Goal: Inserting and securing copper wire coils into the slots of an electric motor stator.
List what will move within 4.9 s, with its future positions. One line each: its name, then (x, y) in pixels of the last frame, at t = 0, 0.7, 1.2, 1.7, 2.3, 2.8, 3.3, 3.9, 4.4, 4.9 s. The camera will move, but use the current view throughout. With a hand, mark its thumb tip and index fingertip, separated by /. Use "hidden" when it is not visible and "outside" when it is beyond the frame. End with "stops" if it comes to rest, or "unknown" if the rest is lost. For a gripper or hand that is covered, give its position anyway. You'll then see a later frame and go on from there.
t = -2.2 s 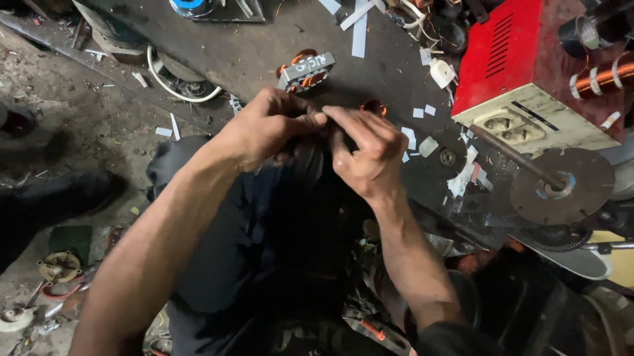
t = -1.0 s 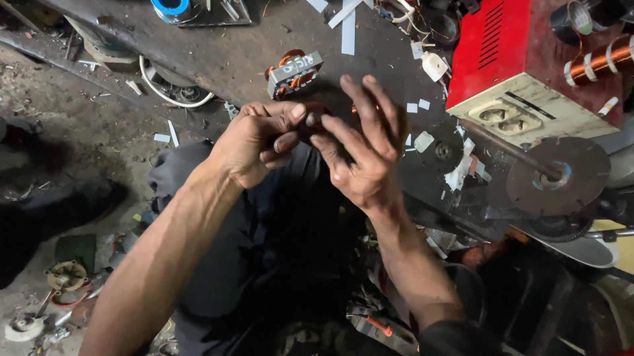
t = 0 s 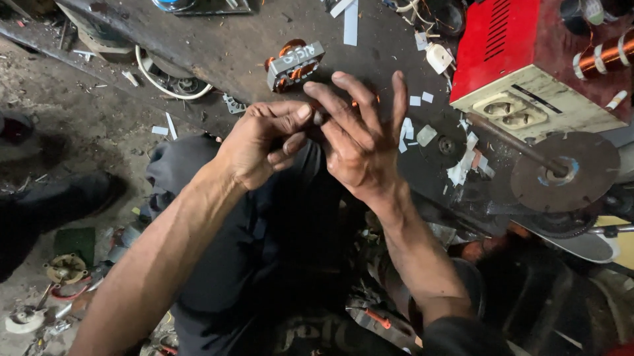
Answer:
copper wire coil: (316, 117) (318, 103) (315, 102) (315, 109) (324, 94) (319, 92) (313, 93) (310, 88) (305, 89) (313, 85)
left hand: (308, 110)/(317, 117) (303, 87)/(309, 108) (304, 88)/(306, 108) (302, 102)/(306, 113) (283, 120)/(282, 121) (294, 122)/(299, 103) (291, 122)/(300, 101) (281, 115)/(290, 94) (292, 114)/(299, 105) (280, 97)/(311, 78)
right hand: (318, 111)/(317, 112) (327, 103)/(329, 123) (331, 106)/(321, 113) (319, 115)/(324, 118) (319, 109)/(330, 114) (318, 107)/(329, 112) (309, 106)/(320, 113) (315, 99)/(319, 111) (308, 103)/(316, 106) (308, 104)/(315, 103)

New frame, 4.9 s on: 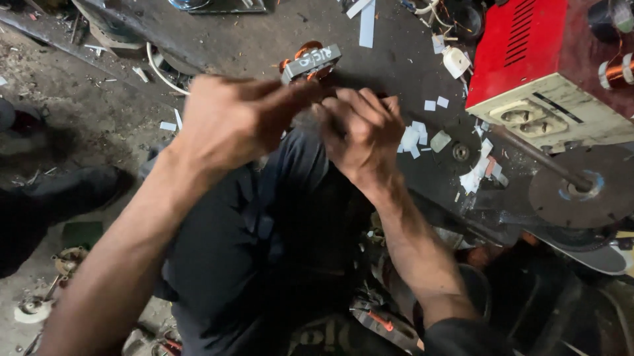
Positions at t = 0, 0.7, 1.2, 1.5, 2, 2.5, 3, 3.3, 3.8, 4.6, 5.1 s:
grey motor stator with copper windings: (310, 63) (310, 63) (318, 77) (319, 77) (318, 80) (314, 74) (313, 79) stops
left hand: (290, 98)/(323, 81) (257, 66)/(276, 50) (269, 70)/(312, 71) (273, 77)/(320, 59) (276, 76)/(312, 75) (272, 61)/(312, 67) (279, 72)/(304, 72) (280, 69)/(300, 76) (277, 74)/(302, 73) (266, 81)/(292, 76) (279, 74)/(298, 71)
right hand: (318, 105)/(325, 105) (313, 102)/(322, 104) (315, 105)/(323, 105) (316, 106)/(327, 108) (312, 109)/(322, 106) (312, 115)/(320, 92) (310, 110)/(319, 98) (309, 112)/(323, 111) (307, 111)/(321, 109) (309, 112)/(320, 106) (306, 109)/(315, 102)

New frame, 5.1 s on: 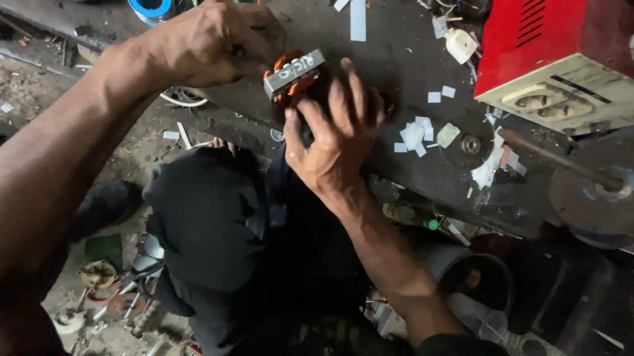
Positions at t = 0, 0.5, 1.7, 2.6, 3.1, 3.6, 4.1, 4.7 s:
grey motor stator with copper windings: (294, 75) (291, 71) (285, 74) (281, 75) (281, 74) (286, 79) (286, 78) (282, 75)
copper wire coil: (300, 87) (297, 85) (290, 87) (287, 87) (286, 89) (291, 91) (291, 90) (286, 88)
left hand: (256, 72)/(277, 67) (236, 64)/(281, 68) (247, 74)/(272, 67) (243, 74)/(265, 62) (247, 70)/(245, 68) (248, 77)/(269, 55) (255, 116)/(260, 25) (249, 111)/(256, 13)
right hand: (289, 110)/(298, 101) (318, 282)/(316, 263) (316, 103)/(315, 89) (309, 102)/(307, 91) (314, 110)/(309, 101) (316, 105)/(313, 97) stops

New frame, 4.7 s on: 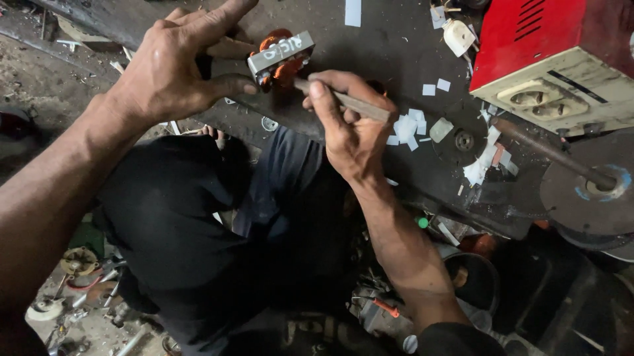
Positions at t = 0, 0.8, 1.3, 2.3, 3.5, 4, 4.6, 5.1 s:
flat wooden stick: (342, 99) (344, 97) (313, 130) (287, 129) (287, 137) (289, 135) (285, 122) (287, 137)
left hand: (246, 95)/outside (246, 88)/(263, 18) (252, 93)/(263, 20) (247, 90)/(258, 18) (249, 90)/(257, 19) (251, 104)/(259, 22) (251, 102)/(261, 16) (251, 94)/(259, 14)
right hand: (314, 88)/(312, 79) (319, 88)/(315, 80) (327, 131)/(311, 119) (291, 120)/(288, 95) (289, 116)/(283, 94) (281, 111)/(283, 89) (286, 109)/(288, 95) (298, 118)/(281, 99)

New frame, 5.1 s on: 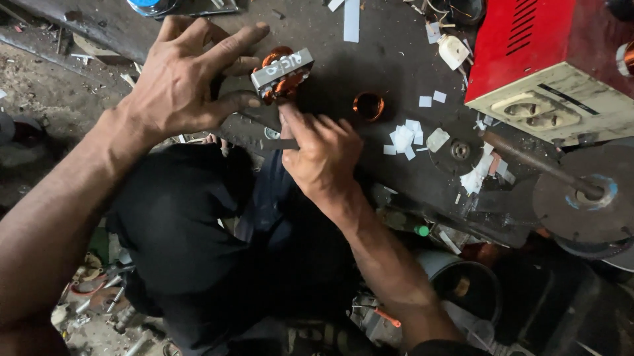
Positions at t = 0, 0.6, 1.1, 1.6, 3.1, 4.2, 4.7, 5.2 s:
flat wooden stick: (287, 144) (298, 205) hidden hidden hidden hidden hidden hidden
small white insulation paper piece: hidden hidden hidden (381, 177) (299, 172) (295, 181) (285, 172) (286, 111)
left hand: (253, 102)/(261, 27) (217, 108)/(213, 31) (206, 212)/(204, 162) (313, 211)/(320, 189) (308, 181)/(299, 163) (301, 186)/(295, 175) (288, 174)/(279, 169) (241, 97)/(249, 75)
right hand: (298, 126)/(282, 108) (301, 183)/(294, 147) (346, 235)/(340, 222) (381, 179)/(382, 177) (298, 177)/(299, 171) (299, 192)/(296, 176) (289, 173)/(286, 168) (296, 126)/(295, 118)

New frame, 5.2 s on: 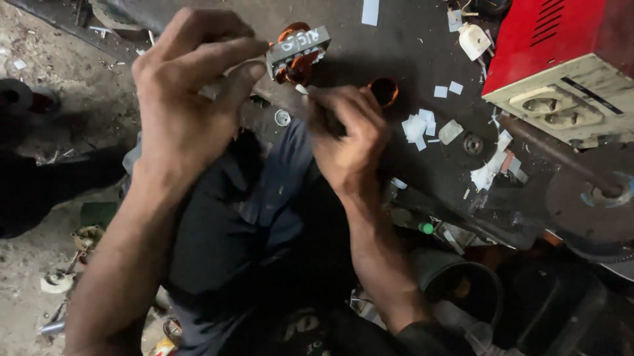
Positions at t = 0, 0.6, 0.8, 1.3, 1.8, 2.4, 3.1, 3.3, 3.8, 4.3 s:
small white insulation paper piece: (301, 89) (290, 77) (290, 76) (289, 77) (289, 77) (288, 75) (289, 71) (289, 71) (292, 71) hidden
left hand: (257, 70)/(267, 46) (263, 67)/(275, 55) (261, 69)/(274, 57) (259, 65)/(273, 54) (259, 64)/(273, 56) (260, 69)/(272, 57) (259, 67)/(272, 53) stops
right hand: (310, 106)/(310, 97) (301, 93)/(298, 84) (301, 94)/(296, 82) (300, 98)/(296, 83) (299, 94)/(298, 82) (299, 89)/(292, 80) (306, 100)/(287, 73) (307, 93)/(289, 72) (307, 97)/(293, 74) (322, 136)/(322, 120)

